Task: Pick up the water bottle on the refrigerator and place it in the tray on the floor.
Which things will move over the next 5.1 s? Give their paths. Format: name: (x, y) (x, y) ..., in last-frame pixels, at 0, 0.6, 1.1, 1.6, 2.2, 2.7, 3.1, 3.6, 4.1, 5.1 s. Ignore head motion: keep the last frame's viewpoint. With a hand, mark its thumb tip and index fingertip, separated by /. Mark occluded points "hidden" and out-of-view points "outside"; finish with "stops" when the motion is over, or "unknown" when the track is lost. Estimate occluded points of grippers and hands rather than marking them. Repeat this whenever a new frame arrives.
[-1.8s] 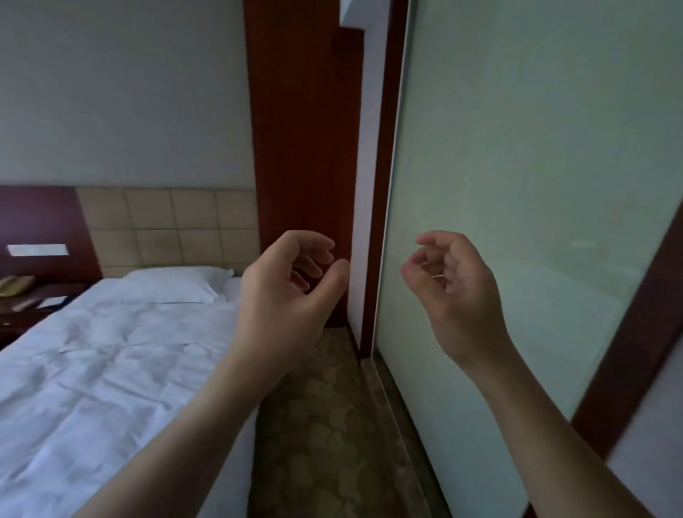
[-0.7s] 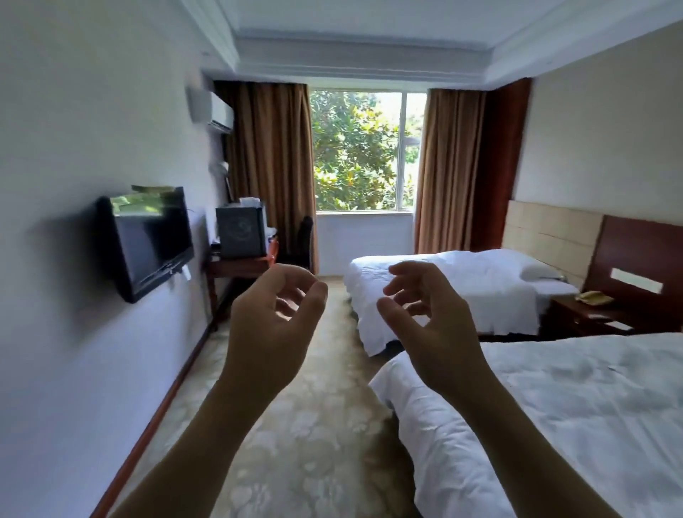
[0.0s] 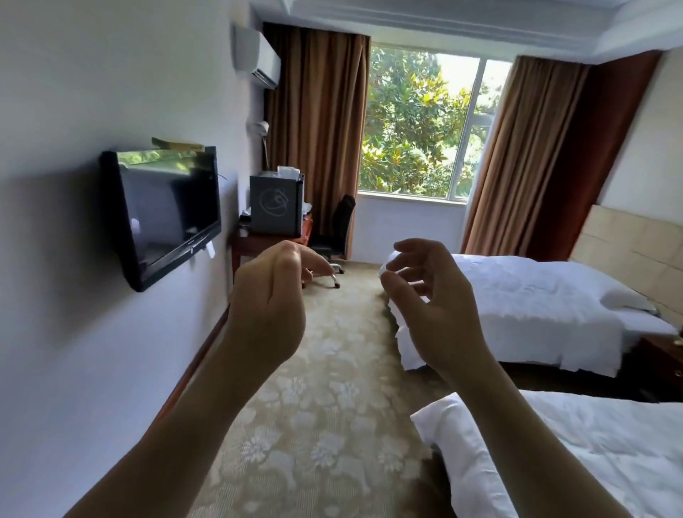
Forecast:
clear water bottle with red-logo white label: (288, 173) (288, 173) (288, 173) (288, 173) (288, 173) (288, 173) (288, 173) (288, 173) (288, 173) (281, 155)
clear water bottle with light blue calligraphy label: hidden hidden hidden hidden hidden (290, 169) (290, 169) (290, 169) (290, 169) (294, 154)
left hand: (283, 250)/(327, 270) (356, 204)/(353, 206) (366, 170)/(365, 168) (330, 164)/(329, 163) (328, 163)/(326, 161) (331, 155)/(330, 153) (319, 157)/(318, 156) (304, 153)/(303, 152) (292, 167)/(291, 162) (292, 151)/(286, 149)
right hand: (383, 273)/(392, 250) (380, 211)/(385, 199) (382, 171)/(386, 163) (340, 168)/(341, 162) (339, 164)/(340, 159) (341, 156)/(343, 150) (329, 159)/(330, 154) (313, 156)/(313, 153) (300, 166)/(299, 165) (296, 145)/(297, 145)

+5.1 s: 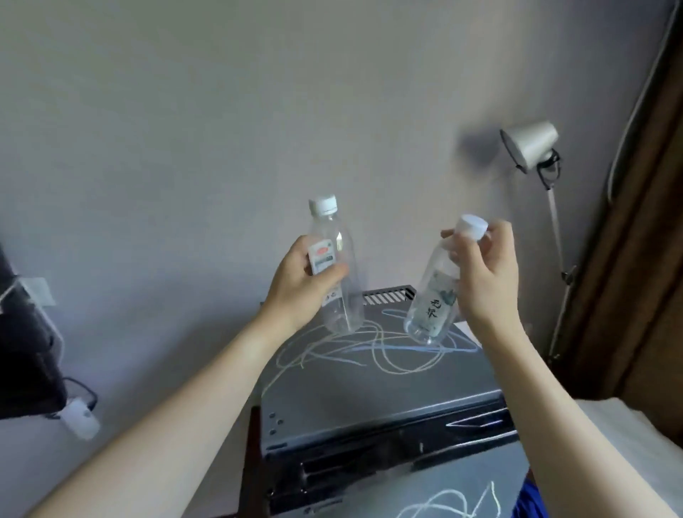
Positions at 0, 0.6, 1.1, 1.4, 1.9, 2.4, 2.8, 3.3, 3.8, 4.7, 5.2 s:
clear water bottle with red-logo white label: (334, 269) outside hidden hidden hidden hidden hidden hidden hidden hidden hidden
clear water bottle with light blue calligraphy label: (443, 284) outside hidden hidden hidden hidden hidden hidden hidden hidden hidden
left hand: (346, 268)/(336, 249) outside unknown
right hand: (458, 233)/(465, 230) outside unknown

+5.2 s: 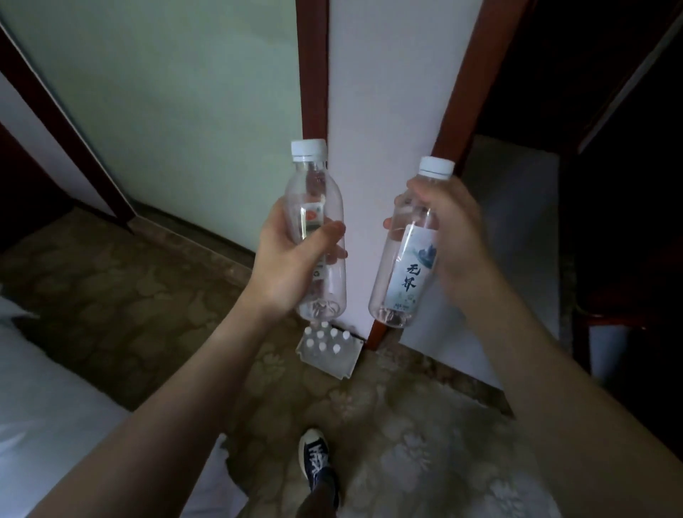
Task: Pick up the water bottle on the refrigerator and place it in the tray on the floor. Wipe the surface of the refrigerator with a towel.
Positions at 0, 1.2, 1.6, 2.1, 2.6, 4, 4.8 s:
clear water bottle with red-logo white label: (316, 235) (326, 353) (335, 359) (338, 364) (337, 361) hidden hidden
clear water bottle with light blue calligraphy label: (411, 247) (353, 343) (351, 350) (348, 355) (348, 353) hidden hidden
left hand: (335, 225)/(319, 211) (335, 355)/(323, 345) (341, 364)/(330, 353) (342, 366)/(330, 362) (345, 364)/(324, 359) outside unknown
right hand: (408, 184)/(410, 185) (349, 343)/(353, 339) (347, 353)/(350, 347) (345, 360)/(348, 346) (344, 363)/(349, 343) outside unknown

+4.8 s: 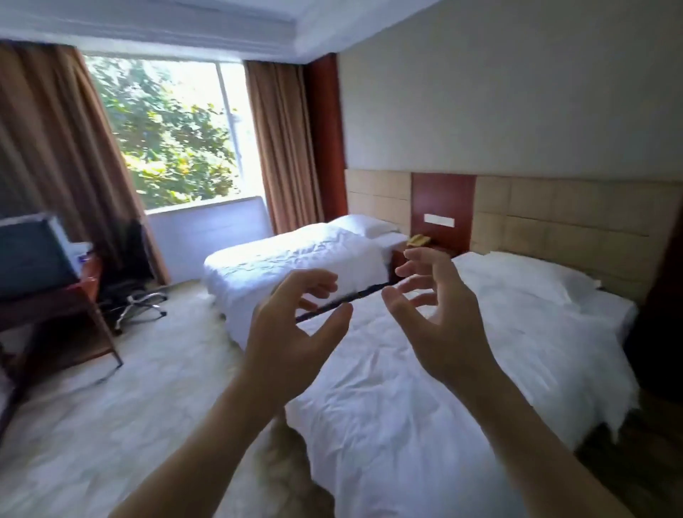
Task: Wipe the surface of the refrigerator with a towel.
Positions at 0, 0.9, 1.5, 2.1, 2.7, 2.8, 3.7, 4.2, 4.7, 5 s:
left hand: (352, 307)/(342, 280) outside outside (70, 200)/(66, 195) (82, 189)/(79, 185) (80, 190)/(76, 187) (86, 186)/(84, 184) (90, 182)/(86, 180) (67, 187)/(62, 185) (69, 199)/(64, 199)
right hand: (380, 290)/(402, 254) (60, 286)/(75, 252) (41, 224)/(48, 206) (93, 203)/(98, 193) (103, 192)/(105, 185) (101, 194)/(102, 188) (104, 185)/(103, 183) (103, 181)/(102, 178) (78, 184)/(77, 182) (73, 195)/(72, 194)

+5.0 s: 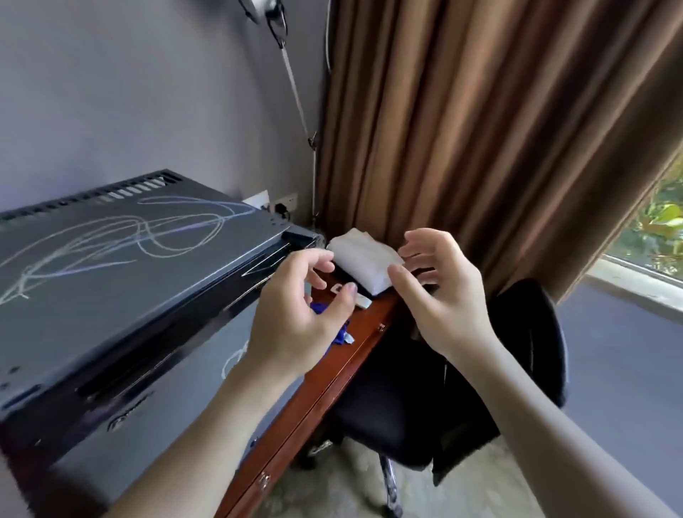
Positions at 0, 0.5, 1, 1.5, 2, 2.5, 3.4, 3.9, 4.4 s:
blue towel: (333, 326) (333, 326) (313, 323) (317, 315) (352, 226) (376, 119) (178, 212) (155, 321) (138, 320)
left hand: (351, 285)/(337, 261) (369, 306)/(351, 297) (333, 342)/(316, 338) (310, 316)/(306, 315) (336, 244)/(343, 244) (368, 102)/(277, 76) (82, 90)/(29, 122) (128, 308)/(46, 293) (85, 283)/(30, 265)
right hand: (396, 265)/(404, 239) (368, 280)/(370, 270) (338, 317)/(339, 308) (331, 299)/(331, 302) (366, 186)/(362, 190) outside/(435, 4) (262, 108)/(261, 82) (143, 314)/(124, 280) (90, 274)/(72, 257)

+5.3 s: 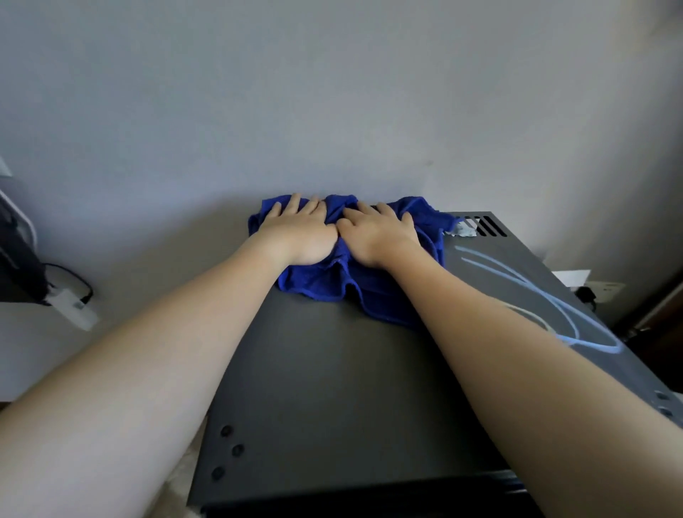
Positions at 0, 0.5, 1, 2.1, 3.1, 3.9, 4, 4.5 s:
blue towel: (350, 256) (355, 396) outside (440, 262) (508, 476) (356, 321) (351, 292) (351, 283)
left hand: (326, 224)/(321, 199) (325, 333)/(313, 281) outside/(378, 387) (438, 219)/(421, 199) (508, 424)/(474, 339) (333, 258)/(323, 228) (327, 239)/(321, 213) (328, 239)/(323, 214)
right hand: (347, 219)/(344, 218) (338, 336)/(346, 292) outside/(419, 405) (452, 220)/(448, 231) (550, 454)/(516, 360) (344, 260)/(349, 242) (342, 238)/(346, 228) (348, 235)/(350, 238)

